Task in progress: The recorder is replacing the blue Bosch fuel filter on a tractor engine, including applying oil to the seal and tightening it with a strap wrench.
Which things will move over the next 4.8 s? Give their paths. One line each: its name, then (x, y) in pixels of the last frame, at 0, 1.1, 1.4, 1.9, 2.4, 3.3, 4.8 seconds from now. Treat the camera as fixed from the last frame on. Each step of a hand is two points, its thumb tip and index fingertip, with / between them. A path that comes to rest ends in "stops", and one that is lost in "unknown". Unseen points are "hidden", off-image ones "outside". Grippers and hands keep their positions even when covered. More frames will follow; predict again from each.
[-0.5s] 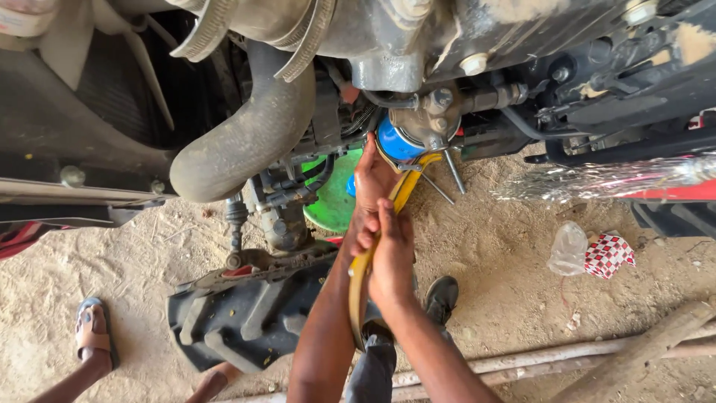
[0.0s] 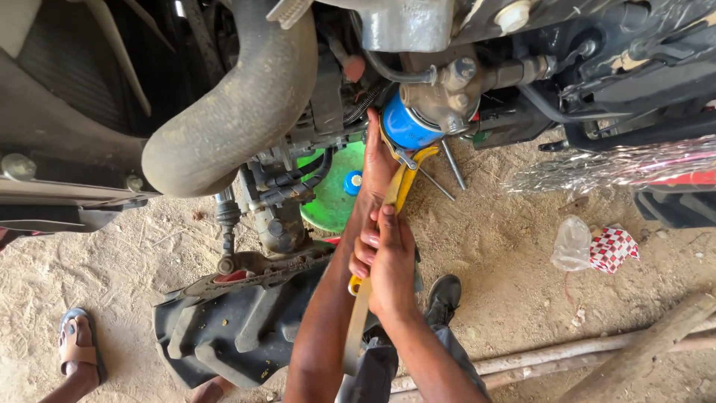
yellow-handled strap wrench: (390, 204) (392, 200) (403, 196) (390, 194) (395, 191) (396, 194) (481, 262)
blue Bosch fuel filter: (407, 125) (399, 118) (404, 118) (403, 114) (398, 112) (393, 116) hidden
left hand: (369, 114)/(412, 104) (361, 108)/(406, 100) (363, 114)/(400, 101) (354, 108)/(404, 97) (345, 111)/(397, 97) (341, 108)/(393, 96) (426, 213)/(424, 215)
right hand: (388, 208)/(375, 219) (390, 204)/(379, 220) (397, 207)/(387, 220) (386, 200)/(376, 215) (390, 199)/(383, 217) (394, 201)/(386, 220) (472, 256)/(467, 266)

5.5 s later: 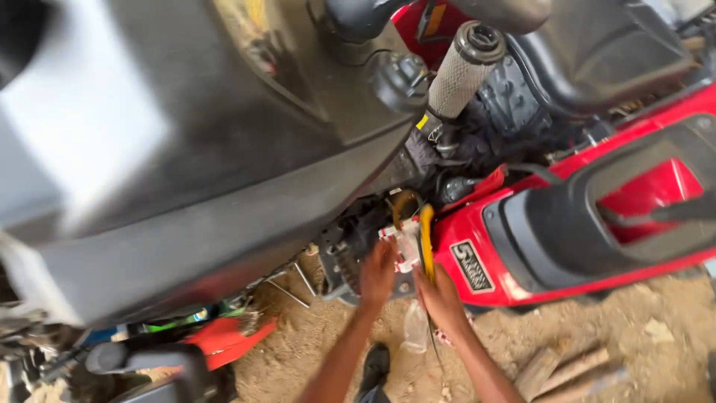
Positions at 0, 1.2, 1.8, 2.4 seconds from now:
dark grey cloth: hidden (345, 333) outside (179, 402)
left hand: (393, 251)/(394, 250) (330, 335)/(335, 333) outside (108, 400)/(139, 385)
right hand: (415, 273)/(418, 274) (360, 322)/(347, 307) outside (199, 388)/(196, 376)

